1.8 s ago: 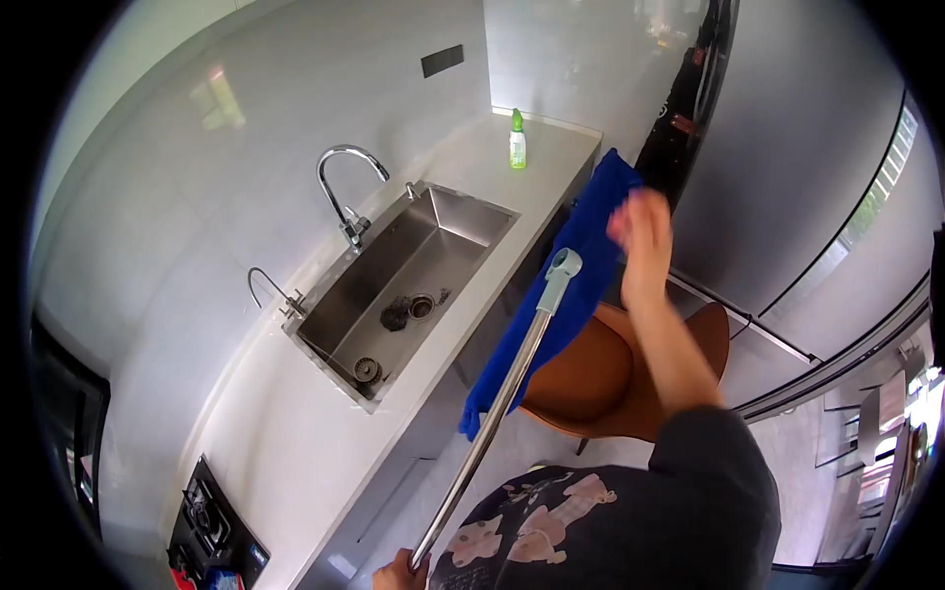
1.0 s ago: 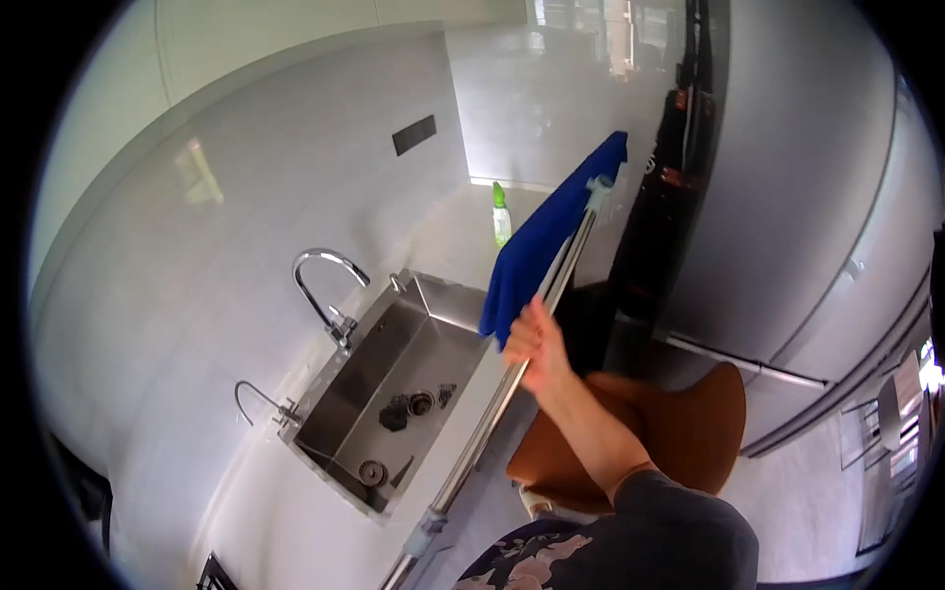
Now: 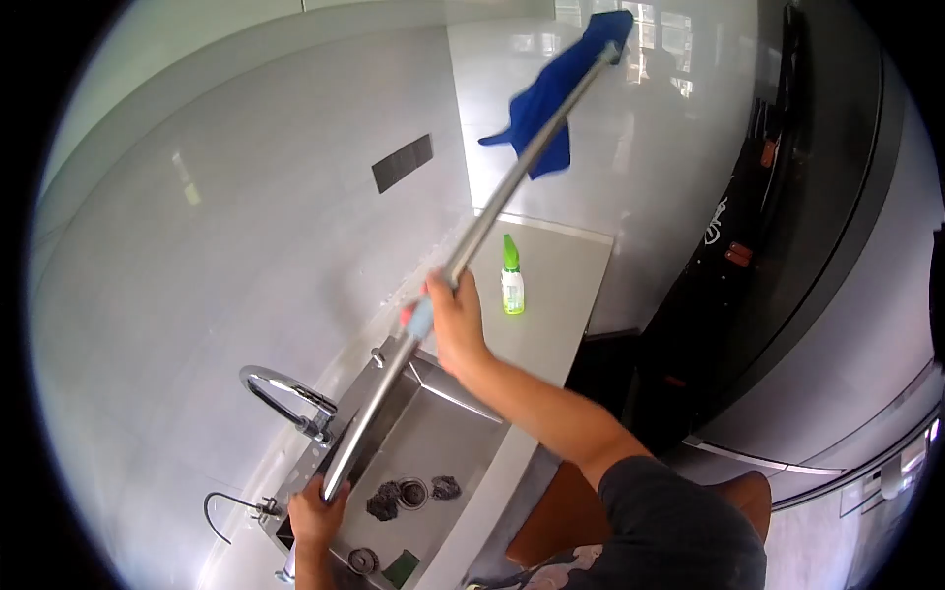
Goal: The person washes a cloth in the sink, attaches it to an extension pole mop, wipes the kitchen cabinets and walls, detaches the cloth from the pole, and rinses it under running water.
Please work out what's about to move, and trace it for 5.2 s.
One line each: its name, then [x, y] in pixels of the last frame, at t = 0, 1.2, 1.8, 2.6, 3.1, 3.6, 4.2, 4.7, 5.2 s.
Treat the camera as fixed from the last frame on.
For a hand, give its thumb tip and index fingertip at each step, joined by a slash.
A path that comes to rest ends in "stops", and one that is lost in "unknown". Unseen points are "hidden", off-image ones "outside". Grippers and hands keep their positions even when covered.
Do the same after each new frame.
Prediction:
blue cloth: [552, 97] [555, 86] [528, 155] [563, 113] [567, 240] [579, 230] [647, 59] [652, 4] hidden
metal extension mop pole: [418, 324] [507, 302] [513, 342] [539, 335] [546, 408] [551, 395] [617, 311] [636, 267] [664, 28]
left hand: [346, 486]/[329, 493] [499, 472]/[497, 458] [513, 492]/[513, 490] [529, 488]/[525, 480] [526, 548]/[521, 542] [518, 558]/[515, 539] [584, 497]/[583, 473] [576, 485]/[575, 489] [653, 182]/[651, 220]
right hand: [432, 276]/[437, 276] [499, 243]/[522, 221] [506, 316]/[531, 284] [532, 304]/[559, 278] [539, 392]/[561, 373] [544, 375]/[568, 355] [615, 238]/[644, 211] [631, 210]/[670, 190] [678, 106]/[646, 66]

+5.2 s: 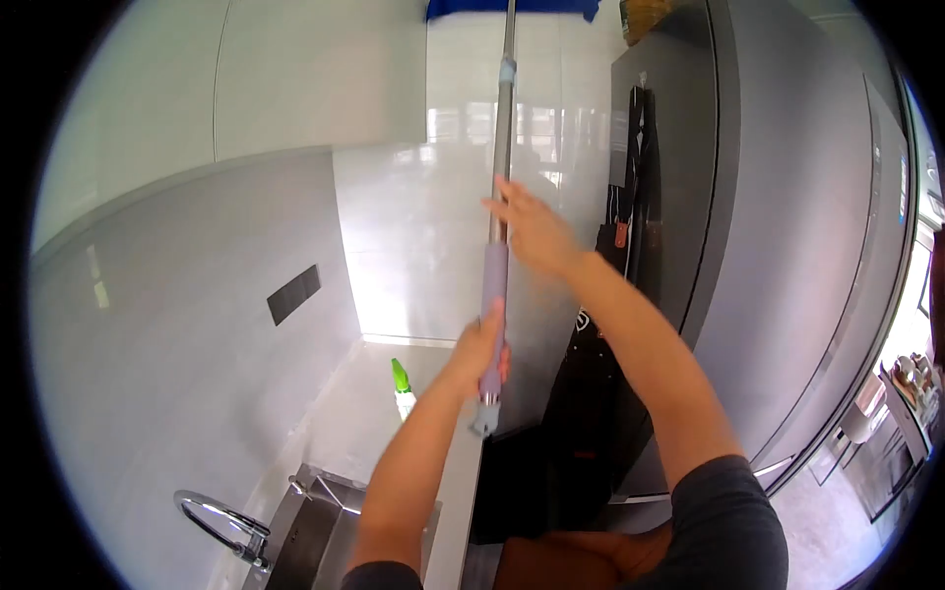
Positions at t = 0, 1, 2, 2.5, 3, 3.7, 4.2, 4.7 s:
blue cloth: [514, 6] [512, 118] [507, 263] [504, 320] [500, 374] [540, 386] [483, 346] [513, 202]
metal extension mop pole: [502, 162] [488, 339] [516, 311] [490, 509] [484, 533] [456, 557] [421, 522] [443, 415]
left hand: [499, 303]/[506, 332] [470, 505]/[469, 530] [511, 433]/[517, 464] outside outside outside unknown
right hand: [518, 229]/[488, 200] [473, 426]/[467, 412] [521, 295]/[504, 290] [478, 549]/[474, 548] [474, 566]/[471, 565] outside [374, 562]/[393, 564] [410, 453]/[420, 455]

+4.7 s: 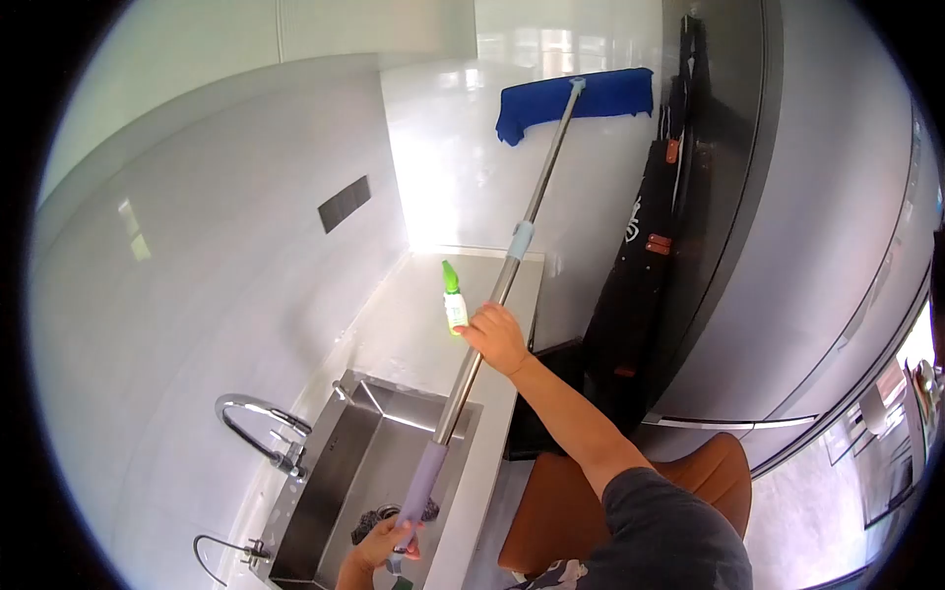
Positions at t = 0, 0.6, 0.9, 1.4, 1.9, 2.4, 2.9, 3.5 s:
blue cloth: [571, 99] [557, 25] outside outside outside outside [571, 194] hidden
metal extension mop pole: [498, 299] [521, 221] [514, 70] [480, 2] [539, 5] [537, 206] [530, 398] [521, 281]
left hand: [415, 529]/[421, 527] [464, 463]/[465, 472] [475, 262]/[481, 286] [443, 113]/[451, 149] [518, 117]/[519, 163] [488, 410]/[484, 424] [477, 571]/[466, 573] [484, 469]/[476, 475]
right hand: [463, 337]/[472, 338] [498, 288]/[495, 287] [508, 100]/[498, 88] [477, 23]/[471, 7] [534, 24]/[526, 6] [521, 264]/[515, 247] [506, 460]/[507, 461] [508, 318]/[504, 318]

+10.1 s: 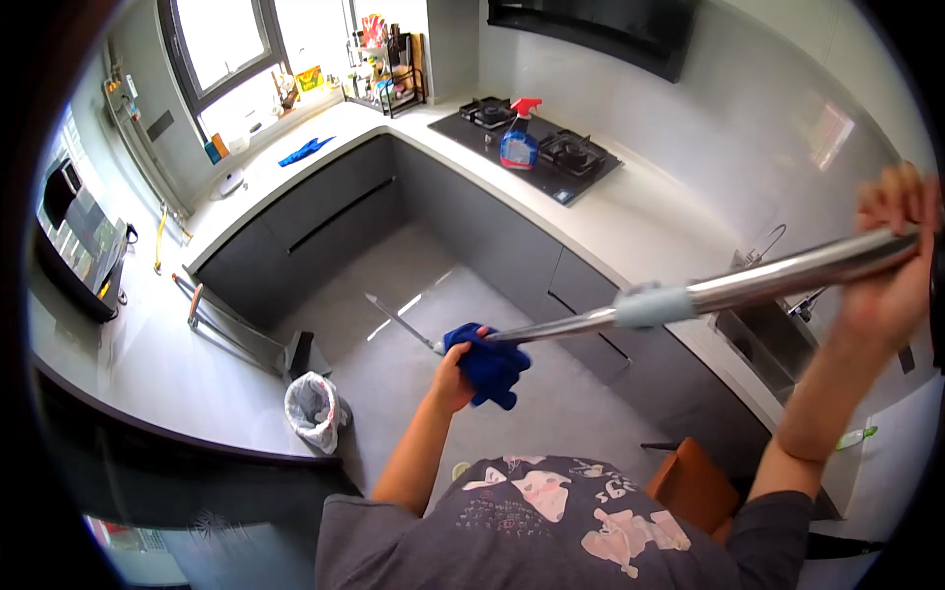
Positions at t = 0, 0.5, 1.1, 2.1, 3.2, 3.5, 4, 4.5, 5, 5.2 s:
blue cloth: [490, 364] [501, 393] [366, 450] [160, 412] [218, 480] [213, 476] [210, 415] [441, 286] [752, 309] [786, 301]
metal extension mop pole: [679, 302] [552, 274] [258, 421] [107, 383] [156, 425] [161, 434] [169, 415] hidden hidden hidden
left hand: [467, 346]/[486, 330] [471, 356]/[495, 353] [349, 433]/[339, 421] [133, 411]/[136, 399] [204, 482]/[201, 480] [203, 481]/[200, 476] [210, 413]/[206, 401] [430, 294]/[436, 271] [747, 287]/[750, 282] [786, 279]/[790, 282]

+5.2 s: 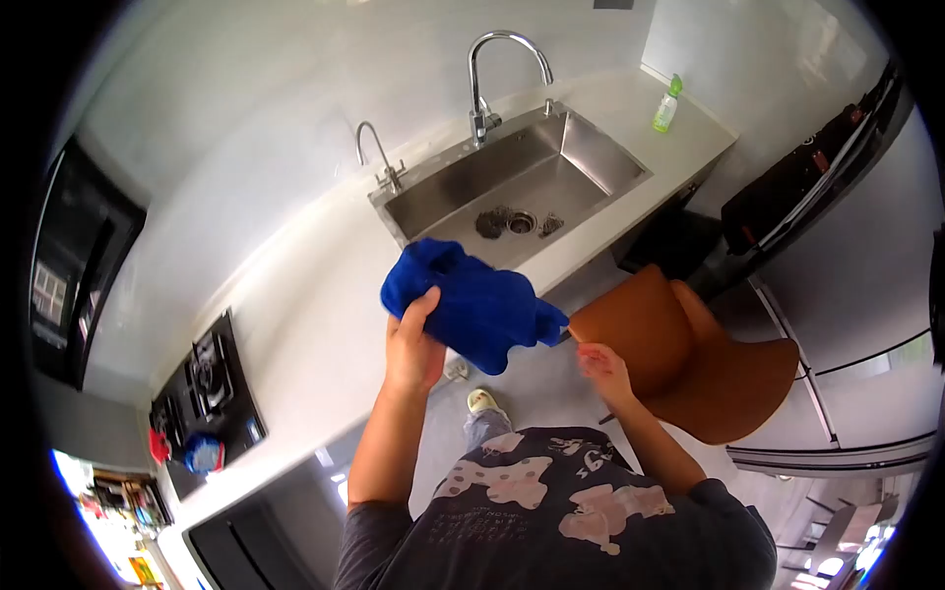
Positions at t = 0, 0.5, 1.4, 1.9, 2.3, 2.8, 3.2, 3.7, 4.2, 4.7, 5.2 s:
blue cloth: [472, 305] [484, 143] [537, 127] [545, 134] [538, 137] [551, 158] [549, 153] [549, 142] [545, 145] [538, 159] [536, 162]
left hand: [432, 291]/[440, 261] [476, 131]/[489, 129] [534, 119]/[541, 120] [523, 136]/[528, 156] [535, 140]/[544, 135] [540, 148]/[539, 154] [545, 154]/[535, 153] [542, 136]/[538, 129] [535, 139]/[550, 145] [526, 170]/[539, 163] [529, 162]/[541, 167]
right hand: [585, 360]/[582, 352] [585, 171]/[583, 152] [549, 122]/[542, 125] [555, 107]/[551, 111] [535, 129]/[541, 129] [546, 141]/[552, 145] [547, 126]/[549, 135] [554, 136]/[551, 134] [540, 133]/[544, 128] [535, 147]/[543, 141] [535, 153]/[541, 148]

